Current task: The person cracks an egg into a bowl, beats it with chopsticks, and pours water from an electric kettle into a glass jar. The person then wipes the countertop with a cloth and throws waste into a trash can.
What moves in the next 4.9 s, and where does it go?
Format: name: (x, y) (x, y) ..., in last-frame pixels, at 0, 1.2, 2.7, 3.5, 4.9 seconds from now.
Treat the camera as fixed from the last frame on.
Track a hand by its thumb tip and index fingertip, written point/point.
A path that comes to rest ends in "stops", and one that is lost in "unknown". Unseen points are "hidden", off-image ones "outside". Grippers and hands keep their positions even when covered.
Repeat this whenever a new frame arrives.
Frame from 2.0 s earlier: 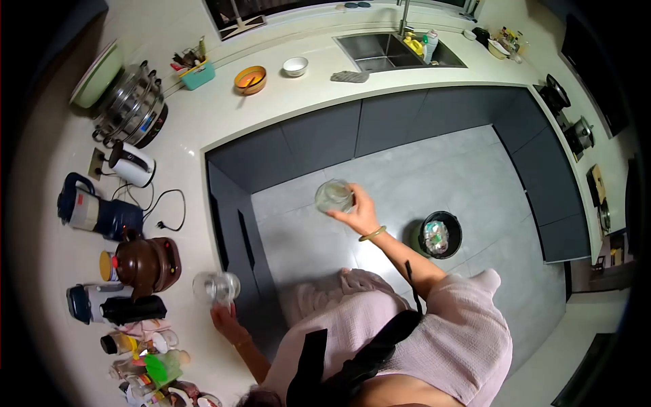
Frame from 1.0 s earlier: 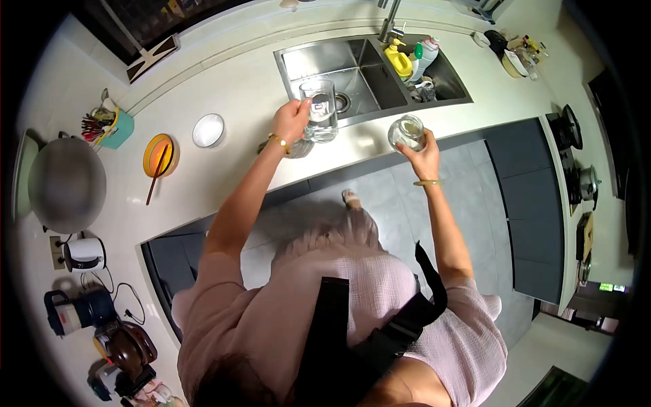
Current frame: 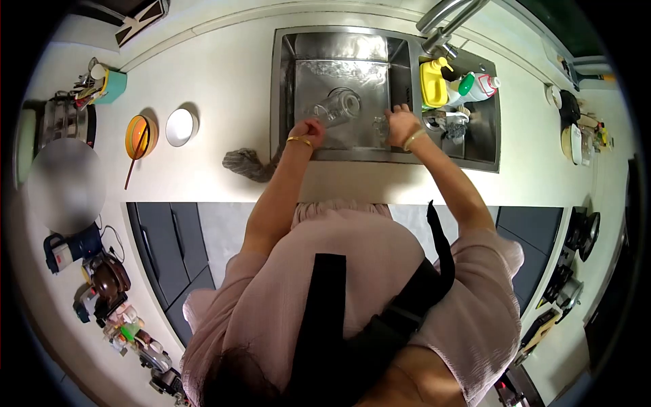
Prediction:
clear glass mug with handle: (337, 108) (170, 187) (147, 333) (127, 321) (109, 276)
small glass jar: (384, 126) (298, 112) (135, 293) (131, 288) (131, 288)
white electric kettle with dark lid: (78, 197) (78, 197) (78, 197) (78, 197) (81, 211)
left hand: (311, 119)/(308, 119) (178, 210)/(185, 209) (152, 336)/(155, 336) (132, 328)/(136, 330) (114, 285)/(119, 291)
right hand: (390, 138)/(390, 116) (297, 133)/(309, 103) (140, 295)/(130, 288) (99, 253)/(94, 246) (78, 219)/(74, 212)

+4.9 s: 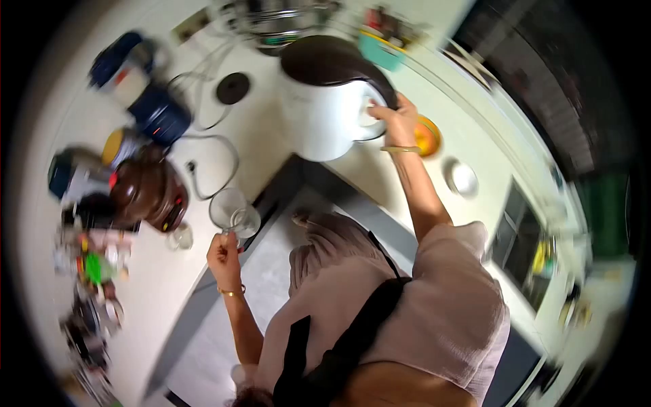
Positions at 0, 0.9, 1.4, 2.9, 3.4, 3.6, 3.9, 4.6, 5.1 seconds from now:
clear glass mug with handle: (234, 214) (519, 221) (531, 233) (534, 237) (534, 228) (531, 230) (530, 231) (529, 230) (523, 209)
white electric kettle with dark lid: (328, 99) (546, 260) (555, 263) stops
left hand: (232, 234)/(231, 251) (513, 226)/(502, 223) (528, 237)/(522, 234) (532, 237)/(529, 233) (531, 230)/(527, 229) (528, 229)/(526, 232) (527, 232)/(524, 234) (535, 229)/(530, 225) (526, 230)/(524, 227)
right hand: (370, 111)/(373, 96) (557, 277)/(562, 270) (563, 270)/(566, 264) (558, 272)/(560, 270) (558, 276)/(560, 274) stops

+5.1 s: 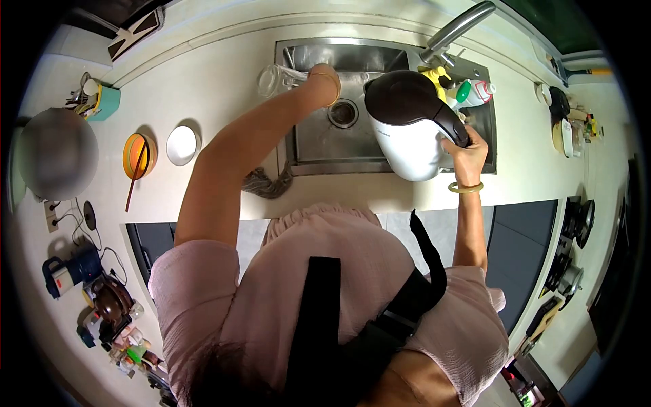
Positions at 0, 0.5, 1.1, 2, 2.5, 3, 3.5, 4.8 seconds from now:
clear glass mug with handle: (282, 81) (322, 107) (306, 113) (288, 117) (277, 117) (268, 116) (237, 110) (222, 111)
white electric kettle with dark lid: (410, 124) (394, 124) (372, 125) (350, 124) (338, 120) (322, 113) (316, 105) (257, 169)
left hand: (318, 99)/(319, 94) (309, 113)/(298, 121) (295, 125)/(288, 132) (283, 133)/(280, 140) (274, 133)/(273, 141) (267, 133)/(268, 138) (239, 125)/(243, 131) (134, 300)/(148, 310)
right hand: (444, 140)/(451, 131) (429, 130)/(433, 118) (404, 117)/(410, 102) (379, 108)/(382, 95) (366, 102)/(369, 88) (354, 96)/(356, 83) (355, 101)/(357, 92) (249, 171)/(268, 148)

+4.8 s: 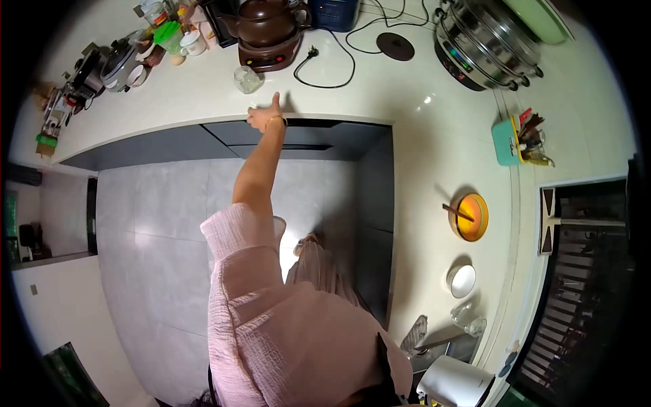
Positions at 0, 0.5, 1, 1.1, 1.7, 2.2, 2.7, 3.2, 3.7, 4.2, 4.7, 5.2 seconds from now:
small glass jar: (247, 79) (261, 91) (275, 103) (329, 146) (455, 361) (451, 373) (448, 375) (458, 367) (449, 367) (449, 369) stops
white electric kettle with dark lid: (454, 383) (455, 373) (453, 388) (452, 391) (446, 404) outside outside outside outside outside outside outside
left hand: (279, 96)/(253, 112) (268, 79)/(238, 90) (267, 97)/(273, 93) (327, 150)/(323, 131) (443, 359)/(460, 350) (442, 370)/(456, 364) (439, 373)/(453, 366) (448, 370)/(458, 359) (446, 369)/(450, 353) (440, 360)/(448, 351) (447, 360)/(455, 355) (440, 372)/(453, 363)
right hand: (461, 392)/(465, 394) (455, 404)/(456, 401) outside outside outside outside outside outside outside outside outside outside

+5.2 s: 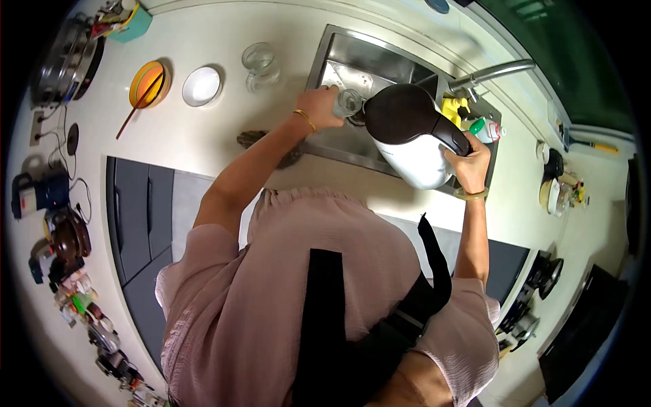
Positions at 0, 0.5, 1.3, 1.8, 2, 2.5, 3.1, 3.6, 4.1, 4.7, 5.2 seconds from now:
small glass jar: (348, 103) (338, 110) (335, 111) (336, 110) (335, 110) (338, 111) (336, 109) (227, 142) (119, 240) (101, 278) (90, 285)
white electric kettle with dark lid: (413, 135) (396, 137) (393, 135) (394, 134) (395, 133) (399, 135) (399, 131) (307, 104) (89, 155) (54, 154) (51, 142)
left hand: (339, 118)/(334, 93) (329, 125)/(324, 101) (330, 126)/(324, 101) (332, 126)/(325, 100) (333, 126)/(325, 101) (336, 126)/(328, 100) (340, 125)/(325, 94) (239, 157)/(218, 138) (128, 244)/(114, 239) (103, 276)/(100, 283) (89, 280)/(92, 290)
right hand: (446, 148)/(453, 138) (431, 139)/(437, 129) (428, 137)/(435, 128) (430, 136)/(435, 125) (431, 136)/(436, 126) (433, 136)/(439, 126) (442, 139)/(453, 122) (379, 100)/(375, 82) (97, 133)/(93, 121) (50, 143)/(52, 140) (49, 135)/(51, 128)

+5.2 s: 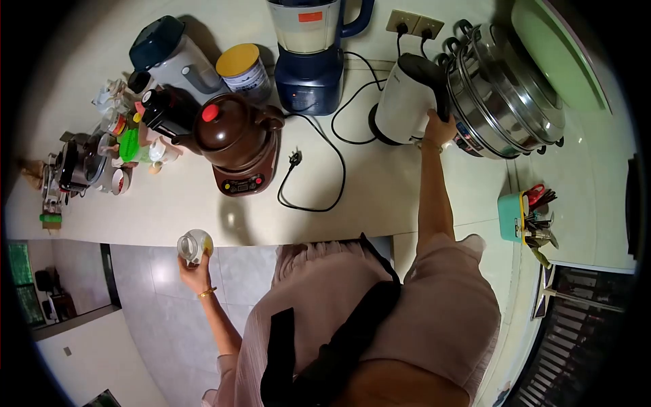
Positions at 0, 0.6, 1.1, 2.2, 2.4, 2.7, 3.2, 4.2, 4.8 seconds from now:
small glass jar: (194, 246) (190, 220) (183, 215) (134, 186) (135, 183) (136, 179) (138, 178) hidden hidden
left hand: (203, 250)/(185, 247) (200, 220)/(183, 224) (191, 214)/(177, 216) (139, 188)/(131, 186) (140, 187)/(133, 184) (141, 181)/(135, 179) (141, 180)/(133, 176) (395, 381)/(398, 377) (452, 387)/(450, 383)
right hand: (432, 110)/(439, 112) (422, 114)/(430, 115) (430, 101)/(442, 106) (387, 207)/(395, 208) (360, 217)/(369, 217) (345, 241)/(352, 239) (312, 257)/(316, 254) (342, 401)/(343, 401) (395, 404)/(407, 404)

